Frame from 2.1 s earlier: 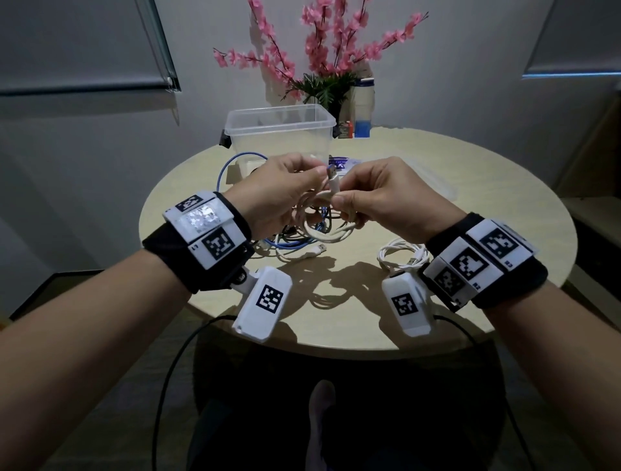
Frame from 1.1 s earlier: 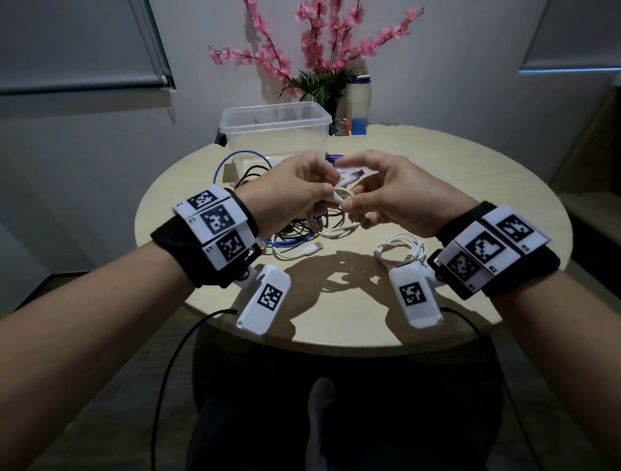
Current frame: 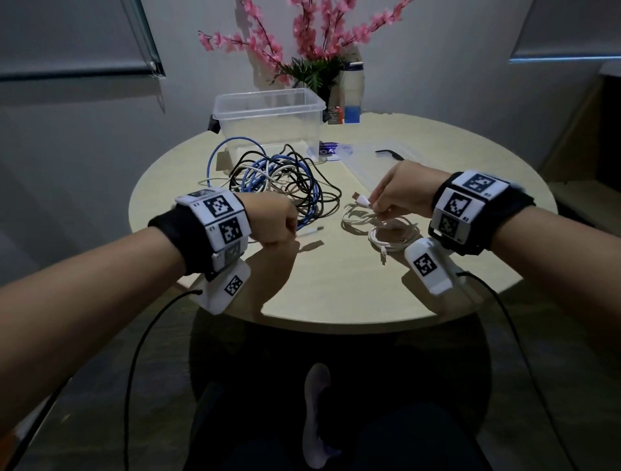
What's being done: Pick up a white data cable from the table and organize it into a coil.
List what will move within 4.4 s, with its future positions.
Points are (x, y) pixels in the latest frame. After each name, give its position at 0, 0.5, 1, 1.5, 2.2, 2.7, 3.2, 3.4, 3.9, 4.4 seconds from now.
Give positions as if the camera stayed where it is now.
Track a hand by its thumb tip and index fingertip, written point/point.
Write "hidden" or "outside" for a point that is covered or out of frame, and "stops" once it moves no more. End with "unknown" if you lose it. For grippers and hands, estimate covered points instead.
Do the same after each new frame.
white data cable: (303, 233) (307, 179) (303, 156) (311, 170) (294, 167) (310, 80) (309, 99) (308, 81) (302, 186) (304, 135)
tangle of blue, black and white cables: (283, 185) (283, 185) (279, 184) (276, 183) (271, 194) (272, 179) (275, 186) (278, 191) (273, 199) (272, 190)
left hand: (290, 235)/(290, 239) (305, 180)/(302, 173) (269, 201)/(269, 192) (263, 156)/(266, 158) (242, 182)/(256, 158) (221, 185)/(218, 184) (269, 149)/(282, 124) (294, 167)/(292, 163) (288, 171)/(279, 172) (276, 169)/(270, 179)
right hand: (376, 210)/(371, 207) (315, 191)/(304, 186) (317, 153)/(321, 171) (343, 181)/(325, 175) (297, 174)/(289, 186) (343, 89)/(334, 98) (329, 106)/(314, 118) (330, 100)/(321, 110) (300, 153)/(305, 182) (313, 142)/(310, 145)

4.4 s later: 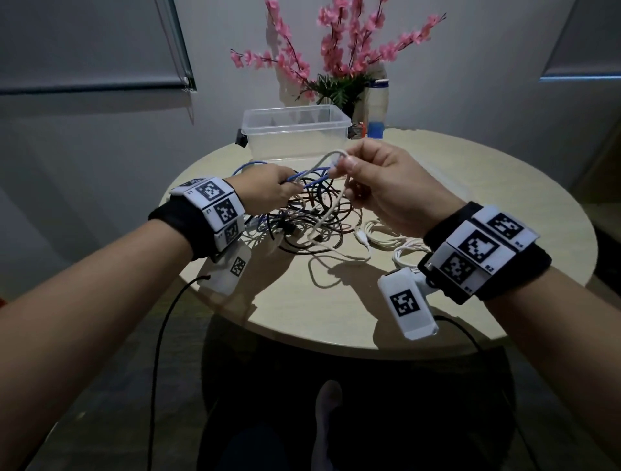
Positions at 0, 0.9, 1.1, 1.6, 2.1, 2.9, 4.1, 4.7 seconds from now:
white data cable: (337, 157) (385, 118) (378, 123) (368, 132) (343, 199) (370, 162) (349, 182) (352, 160)
tangle of blue, black and white cables: (301, 209) (287, 191) (287, 191) (301, 197) (303, 196) (308, 201) (301, 204) (305, 192)
left hand: (301, 185)/(295, 195) (286, 212)/(233, 208) (283, 216)/(235, 215) (303, 225)/(293, 229) (280, 194)/(286, 194) (291, 203)/(277, 221) (270, 206)/(281, 212) (279, 197)/(270, 200)
right hand: (342, 162)/(339, 165) (419, 114)/(411, 114) (410, 124)/(400, 124) (391, 125)/(382, 125) (353, 186)/(336, 204) (366, 141)/(353, 151) (347, 182)/(337, 187) (368, 160)/(357, 154)

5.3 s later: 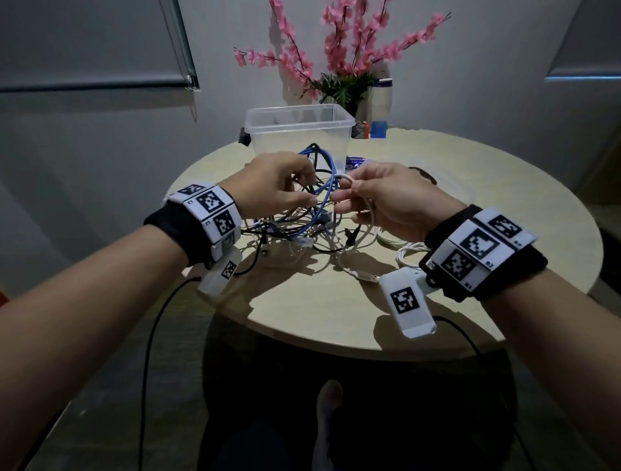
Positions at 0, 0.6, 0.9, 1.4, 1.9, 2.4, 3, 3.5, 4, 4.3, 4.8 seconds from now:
white data cable: (349, 182) (370, 141) (372, 145) (333, 178) (343, 182) (367, 149) (350, 170) (378, 141) (329, 180) (364, 130) (348, 118)
tangle of blue, black and white cables: (306, 206) (310, 203) (308, 200) (311, 201) (305, 199) (294, 187) (295, 205) (302, 218) (302, 222) (304, 222) (306, 220)
left hand: (318, 197)/(310, 188) (286, 217)/(286, 219) (282, 195)/(287, 205) (294, 175)/(285, 185) (296, 214)/(277, 167) (299, 198)/(268, 177) (257, 132)/(261, 140) (299, 193)/(287, 207) (320, 189)/(303, 191) (316, 200)/(293, 194) (313, 216)/(314, 193)
right hand: (349, 181)/(340, 184) (375, 143)/(365, 142) (382, 154)/(373, 151) (362, 168)/(353, 179) (362, 178)/(365, 176) (374, 145)/(375, 153) (371, 161)/(354, 174) (380, 142)/(375, 141) (348, 169)/(335, 188) (383, 127)/(371, 131) (377, 127)/(364, 131)

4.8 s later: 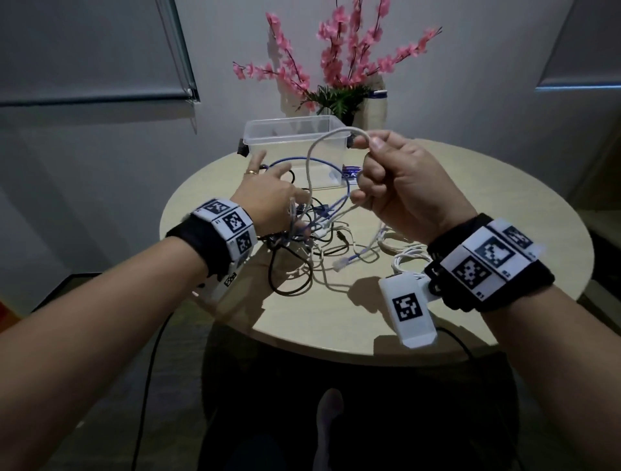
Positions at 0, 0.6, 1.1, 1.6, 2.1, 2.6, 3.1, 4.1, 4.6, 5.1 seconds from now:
white data cable: (340, 131) (309, 205) (308, 202) (313, 192) (358, 120) (364, 112) (351, 139) (362, 80) (368, 152) (346, 160)
tangle of blue, black and white cables: (303, 228) (290, 222) (287, 241) (296, 231) (301, 225) (308, 231) (300, 227) (304, 231) stops
left hand: (309, 225)/(310, 202) (295, 151)/(285, 158) (307, 207)/(308, 206) (293, 246)/(300, 249) (290, 222)/(289, 220) (301, 231)/(312, 232) (317, 198)/(313, 193) (316, 112)/(320, 114) (333, 136)/(331, 132) (304, 168)/(304, 173)
right hand: (367, 140)/(355, 143) (351, 205)/(338, 205) (304, 221)/(317, 205) (327, 180)/(312, 195) (372, 119)/(360, 129) (370, 123)/(367, 128) (362, 144)/(357, 155) (385, 138)/(391, 124) (353, 181)/(341, 174) (403, 120)/(388, 139)

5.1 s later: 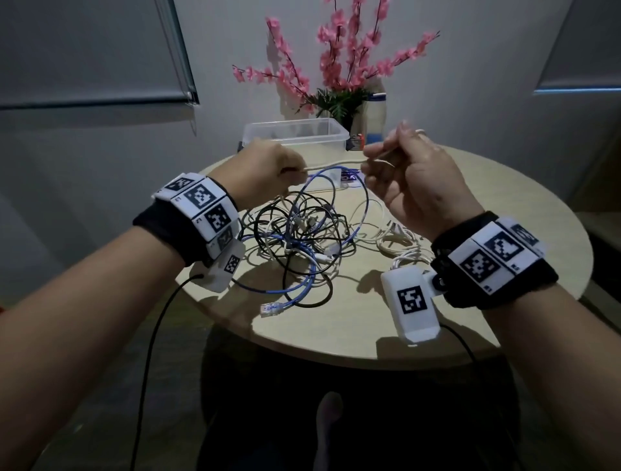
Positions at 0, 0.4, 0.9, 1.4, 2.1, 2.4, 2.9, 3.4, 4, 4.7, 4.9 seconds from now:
white data cable: (344, 163) (336, 125) (342, 197) (348, 177) (366, 174) (366, 160) (379, 188) (352, 182) (368, 192) (344, 179) (357, 155)
left hand: (303, 171)/(303, 176) (289, 109)/(291, 104) (346, 185)/(333, 168) (354, 205)/(351, 223) (352, 159)/(349, 166) (346, 191)/(349, 200) (353, 238)/(346, 246) (323, 193)/(324, 195) (345, 219)/(340, 219) (329, 172)/(330, 175) (342, 202)/(338, 205)
right hand: (401, 124)/(386, 142) (399, 141)/(379, 154) (345, 205)/(335, 205) (360, 164)/(358, 188) (373, 187)/(361, 208) (390, 149)/(386, 175) (370, 177)/(360, 190) (369, 156)/(375, 189) (363, 189)/(364, 206) (354, 149)/(364, 175) (358, 125)/(351, 142)

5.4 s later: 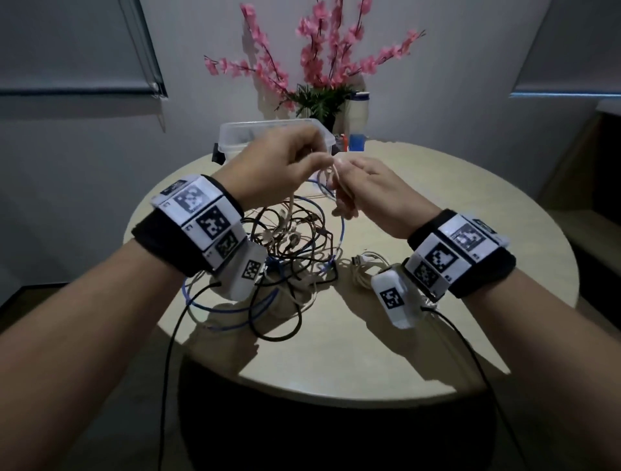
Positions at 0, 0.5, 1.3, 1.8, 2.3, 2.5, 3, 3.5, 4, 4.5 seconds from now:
white data cable: (337, 178) (347, 174) (354, 170) (348, 189) (347, 200) (356, 195) (362, 180) (346, 193) (356, 193) (360, 189)
left hand: (332, 157)/(324, 164) (320, 194)/(341, 195) (327, 218)/(327, 210) (348, 168)/(353, 188) (360, 150)/(357, 188) (361, 162)/(356, 185) (328, 188)/(331, 190) (329, 177)/(341, 192) (366, 198)/(362, 207) (358, 240)/(344, 229)
right hand: (333, 159)/(331, 186) (362, 135)/(360, 165) (369, 133)/(369, 159) (359, 140)/(354, 175) (352, 174)/(347, 193) (371, 168)/(368, 194) (382, 162)/(378, 184) (361, 177)/(355, 197) (369, 174)/(363, 195) (378, 163)/(370, 184)

